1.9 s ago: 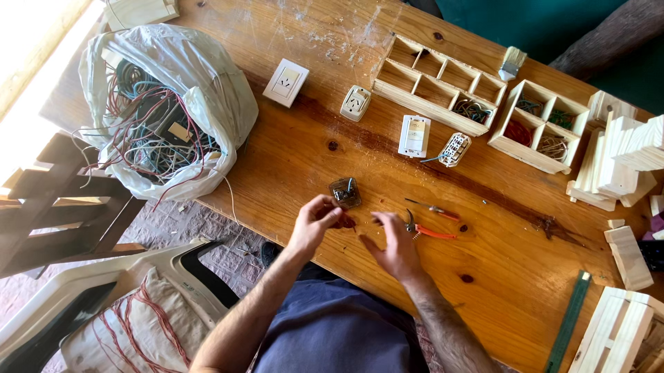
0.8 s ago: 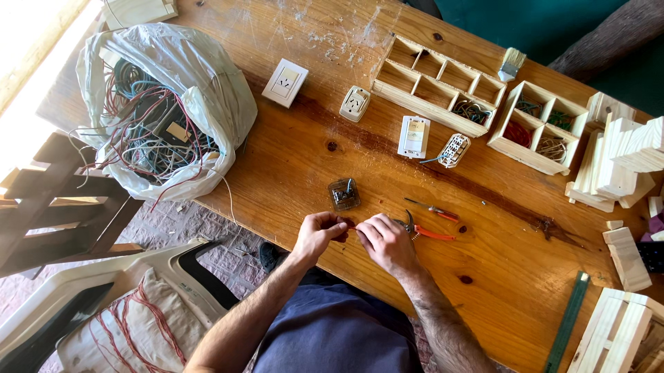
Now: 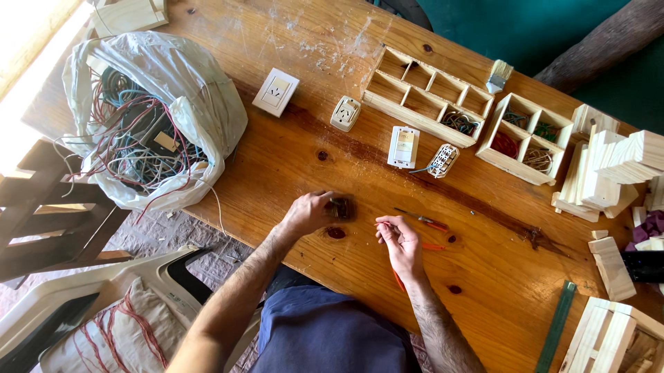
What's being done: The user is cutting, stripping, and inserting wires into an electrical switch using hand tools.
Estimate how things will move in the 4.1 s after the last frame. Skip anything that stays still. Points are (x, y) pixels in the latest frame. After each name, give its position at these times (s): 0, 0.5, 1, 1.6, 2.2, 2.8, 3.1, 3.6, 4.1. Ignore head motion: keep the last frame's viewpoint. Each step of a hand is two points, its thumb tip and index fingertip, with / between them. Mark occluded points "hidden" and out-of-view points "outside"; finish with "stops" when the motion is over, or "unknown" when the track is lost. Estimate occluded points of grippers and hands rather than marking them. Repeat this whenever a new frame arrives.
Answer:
dark translucent electrical switch: (339, 208) (354, 205) (369, 205) (363, 214) (372, 231) (376, 239) stops
short red wire: (384, 223) (385, 220) (396, 232) (404, 228) (409, 246) (409, 274) stops
left hand: (342, 225)/(343, 198) (358, 218)/(348, 193) (373, 221)/(362, 195) (378, 235)/(366, 196) (377, 256)/(370, 212) (374, 264)/(374, 228) (376, 265)/(374, 229) (382, 264)/(377, 226) (381, 263)/(377, 227)
right hand: (380, 226)/(377, 221) (380, 219)/(377, 214) (384, 226)/(384, 222) (399, 227)/(398, 221) (404, 242)/(404, 237) (408, 274)/(408, 266) (401, 273)/(401, 263) (394, 263)/(397, 257) (396, 264)/(399, 260)

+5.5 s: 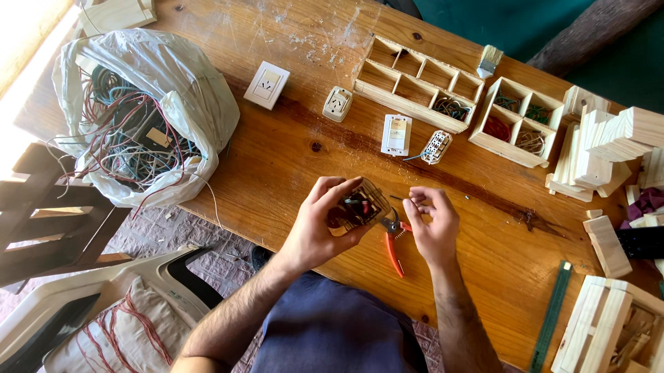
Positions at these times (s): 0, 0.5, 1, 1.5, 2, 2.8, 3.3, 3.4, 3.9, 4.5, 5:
dark translucent electrical switch: (358, 207) (336, 194) (339, 197) (344, 210) (347, 213) (339, 220) (333, 218) (333, 217) (339, 209) stops
short red wire: (365, 206) (341, 199) (342, 211) (340, 216) (340, 222) (339, 235) (335, 230) (335, 228) (342, 220) (344, 223) (337, 222)
small red-handled screwdriver: (407, 200) (418, 200) (421, 204) (425, 252) (436, 251) (377, 268) (360, 262) (354, 257) (390, 241) (387, 246) (389, 256)
left hand: (367, 227)/(359, 179) (350, 212)/(333, 181) (347, 206)/(336, 189) (351, 222)/(349, 197) (352, 225)/(352, 200) (347, 231)/(348, 211) (341, 225)/(343, 206) (342, 224)/(343, 205) (348, 217)/(351, 196) (351, 218)/(351, 198) (343, 214)/(347, 197)
right hand: (407, 199)/(415, 191) (423, 216)/(425, 203) (419, 217)/(418, 206) (406, 249)/(412, 233) (399, 253)/(409, 239) (382, 261)/(398, 248) (376, 263)/(389, 248) (376, 255)/(388, 241) (381, 245)/(393, 229) (378, 257)/(395, 240) (381, 240)/(379, 247)

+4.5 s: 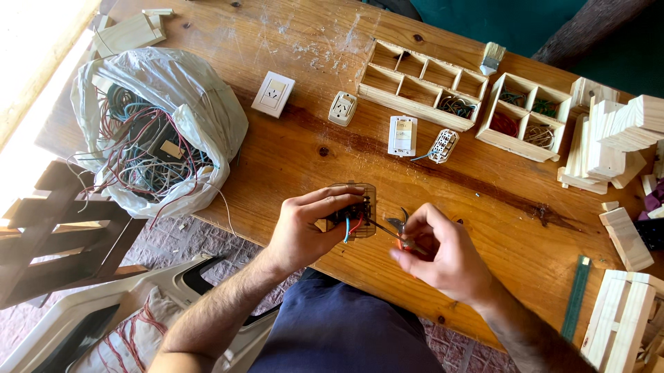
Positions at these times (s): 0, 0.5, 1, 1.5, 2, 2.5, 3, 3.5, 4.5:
dark translucent electrical switch: (353, 211) (348, 212) (346, 215) (349, 212) (345, 213) (335, 200) (333, 202) (327, 198) (322, 196)
short red wire: (356, 225) (349, 224) (348, 227) (351, 222) (346, 225) (342, 195) (333, 189) (338, 184) (349, 199)
small red-handled screwdriver: (400, 239) (395, 238) (394, 241) (397, 238) (391, 241) (399, 221) (368, 200) hidden hidden
left hand: (362, 220)/(361, 200) (354, 217)/(358, 200) (355, 220)/(356, 203) (352, 218)/(357, 197) (353, 217)/(356, 200) (341, 206)/(342, 186) (337, 198)/(335, 192) (327, 190)/(333, 183) (316, 188)/(319, 189)
right hand: (391, 258)/(407, 240) (393, 241)/(392, 249) (388, 253)/(399, 242) (389, 248)/(404, 240) (390, 244)/(390, 251) (398, 220)/(394, 215) (368, 208)/(370, 199) (337, 191)/(328, 178) (367, 203)/(359, 188)

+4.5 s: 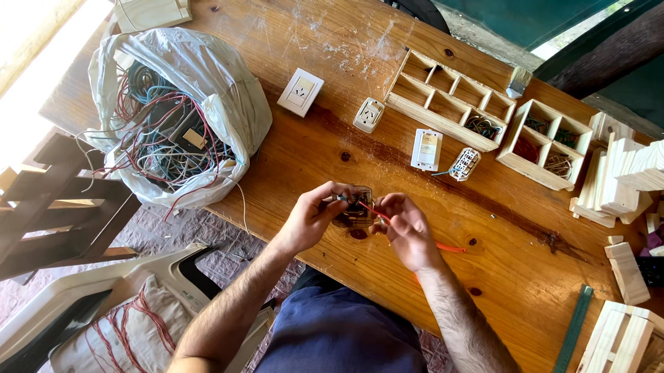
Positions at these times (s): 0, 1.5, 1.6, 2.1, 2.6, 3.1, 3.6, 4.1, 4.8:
dark translucent electrical switch: (354, 208) (381, 212) (382, 212) (385, 213) (381, 215) (384, 213) (383, 212) (389, 223) (391, 237)
short red wire: (376, 212) (404, 230) (406, 230) (404, 233) (401, 236) (408, 229) (405, 238) (391, 250) (406, 269)
left hand: (348, 200)/(351, 201) (377, 234)/(384, 193) (379, 233)/(385, 192) (380, 225)/(383, 195) (380, 229)/(379, 204) (373, 199)/(379, 196) (382, 225)/(386, 201) (377, 224)/(385, 200) (386, 242)/(392, 211)
right hand: (395, 219)/(385, 201) (391, 228)/(394, 199) (393, 229)/(397, 199) (394, 230)/(399, 199) (390, 232)/(394, 202) (393, 229)/(397, 200) (387, 234)/(400, 202) (384, 234)/(384, 226) (465, 265)/(465, 259)

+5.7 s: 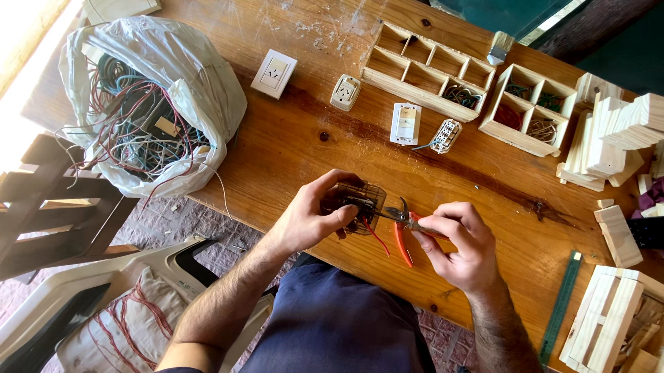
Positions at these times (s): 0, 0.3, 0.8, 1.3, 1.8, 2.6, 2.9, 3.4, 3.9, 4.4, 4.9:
dark translucent electrical switch: (359, 207) (354, 206) (346, 204) (344, 203) (342, 205) (336, 195) (335, 189) (344, 184) stops
short red wire: (378, 238) (374, 236) (366, 232) (366, 234) (365, 234) (359, 215) (355, 196) (370, 176) (377, 177) stops
small red-handled screwdriver: (409, 223) (403, 218) (394, 215) (394, 215) (391, 215) (389, 206) (370, 208) hidden hidden hidden hidden
left hand: (356, 211)/(362, 183) (352, 209)/(357, 181) (345, 207)/(349, 179) (343, 206)/(347, 178) (336, 199)/(347, 179) (332, 188)/(340, 180) (328, 186)/(334, 176) (342, 192)/(342, 163) (351, 194)/(347, 164) stops
right hand: (419, 226)/(421, 219) (417, 217)/(410, 221) (397, 223)/(399, 209) (405, 214)/(396, 220) (398, 216)/(393, 216) (389, 213)/(397, 203) (368, 215)/(376, 206) (351, 208)/(351, 197) (353, 199)/(350, 196) stops

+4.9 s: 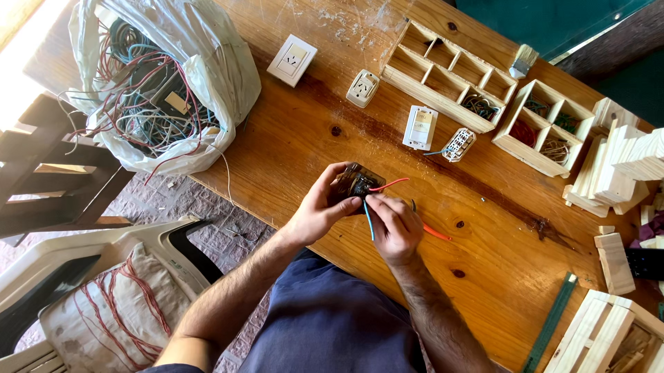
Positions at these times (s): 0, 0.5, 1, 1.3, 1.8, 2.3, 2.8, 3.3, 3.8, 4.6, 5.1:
dark translucent electrical switch: (360, 184) (350, 184) (340, 186) stops
short red wire: (390, 183) (371, 193) (353, 188) (346, 185) hidden hidden hidden hidden hidden hidden hidden
long light blue wire: hidden hidden hidden hidden hidden hidden hidden (216, 145) (206, 134) (225, 142) (230, 136)
left hand: (360, 198)/(358, 162) (346, 187)/(348, 164) (339, 184)/(341, 165) (336, 185)/(337, 166) (324, 174)/(323, 163) (265, 180)/(266, 171) (183, 185)/(187, 176) (205, 172)/(216, 160) (217, 132)/(230, 126) (233, 155)/(233, 148) (241, 147)/(238, 142)
right hand: (368, 200)/(366, 197) (413, 208)/(415, 204) (422, 226)/(424, 222) (425, 227)/(425, 223) (418, 219)/(417, 217) (346, 191)/(344, 189) (262, 188)/(261, 175) (227, 141)/(221, 136) (203, 170)/(198, 167) (399, 233)/(424, 216) (415, 245)/(434, 223)

